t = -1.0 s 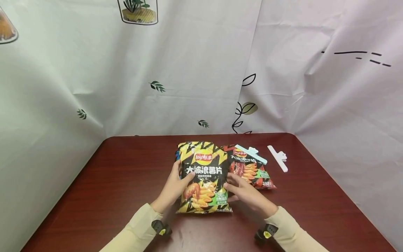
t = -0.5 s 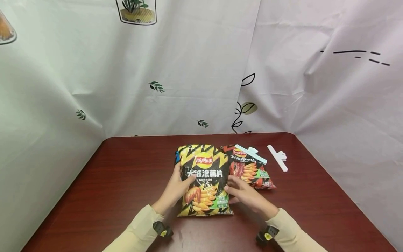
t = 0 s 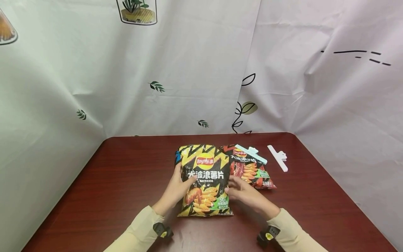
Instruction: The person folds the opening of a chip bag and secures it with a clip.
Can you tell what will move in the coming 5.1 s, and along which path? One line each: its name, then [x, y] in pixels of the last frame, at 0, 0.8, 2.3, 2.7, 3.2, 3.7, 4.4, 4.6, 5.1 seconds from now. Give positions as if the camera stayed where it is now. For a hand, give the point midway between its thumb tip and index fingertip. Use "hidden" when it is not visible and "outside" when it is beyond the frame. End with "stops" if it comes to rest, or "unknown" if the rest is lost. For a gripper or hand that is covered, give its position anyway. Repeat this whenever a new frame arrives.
yellow and black chip bag: [205, 181] [205, 181] [206, 183] [206, 184] [205, 185] [203, 187] stops
left hand: [186, 169] [184, 168] [198, 144] [202, 145] [206, 150] [205, 152] [206, 153] stops
right hand: [224, 185] [227, 166] [226, 164] [226, 163] [226, 165] [224, 166] stops

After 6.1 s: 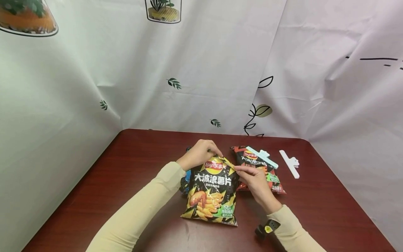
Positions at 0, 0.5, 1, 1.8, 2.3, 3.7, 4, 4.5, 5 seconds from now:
right hand: [233, 170] [234, 172] [234, 173] [236, 169] [260, 153] [293, 157] [295, 159] [294, 161] [294, 163]

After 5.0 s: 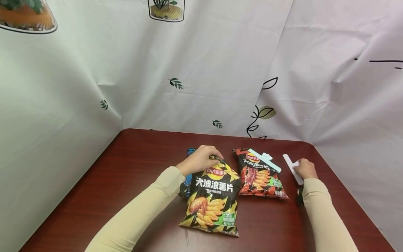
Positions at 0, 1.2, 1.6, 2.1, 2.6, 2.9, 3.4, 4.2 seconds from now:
white bag clip: [293, 168] [294, 169] [293, 167] [289, 163] [282, 157] [277, 156] [265, 154] [248, 158]
right hand: [297, 167] [299, 164] [297, 161] [293, 157] [284, 151] [279, 149] [266, 147] [248, 151]

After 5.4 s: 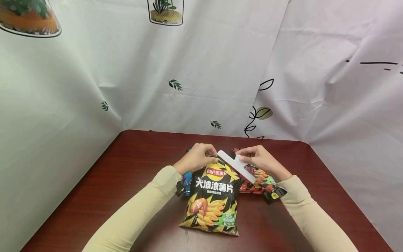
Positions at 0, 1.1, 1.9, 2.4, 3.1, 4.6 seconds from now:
white bag clip: [237, 166] [235, 168] [236, 169] [232, 169] [229, 169] [229, 171]
right hand: [236, 158] [234, 160] [235, 161] [230, 161] [227, 162] [225, 163]

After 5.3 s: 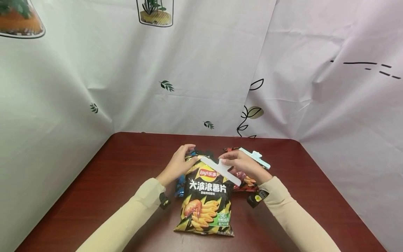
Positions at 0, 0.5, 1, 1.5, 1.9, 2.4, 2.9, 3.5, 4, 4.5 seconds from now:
yellow and black chip bag: [207, 195] [207, 195] [206, 195] [205, 196] [205, 196] [205, 197] [201, 196] [190, 193] [178, 187] [170, 185]
white bag clip: [222, 170] [221, 170] [221, 169] [220, 171] [220, 170] [220, 170] [216, 170] [207, 166] [197, 161] [189, 159]
left hand: [194, 152] [187, 154] [186, 158] [186, 159] [184, 161] [186, 165] [183, 163] [171, 158] [162, 154] [154, 153]
right hand: [217, 162] [217, 161] [217, 160] [217, 165] [221, 170] [221, 174] [217, 173] [208, 168] [196, 166] [187, 164]

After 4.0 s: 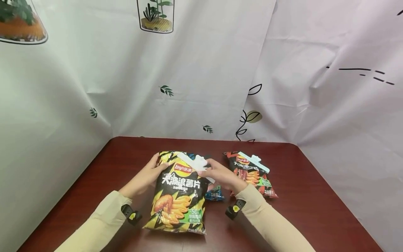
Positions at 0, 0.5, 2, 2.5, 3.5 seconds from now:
yellow and black chip bag: [179, 192] [171, 190] [146, 177] [144, 175] [144, 175]
white bag clip: [198, 165] [190, 163] [165, 153] stops
left hand: [162, 159] [154, 158] [131, 147] [129, 146] [126, 150]
right hand: [197, 170] [188, 169] [165, 155] [162, 162] [166, 162]

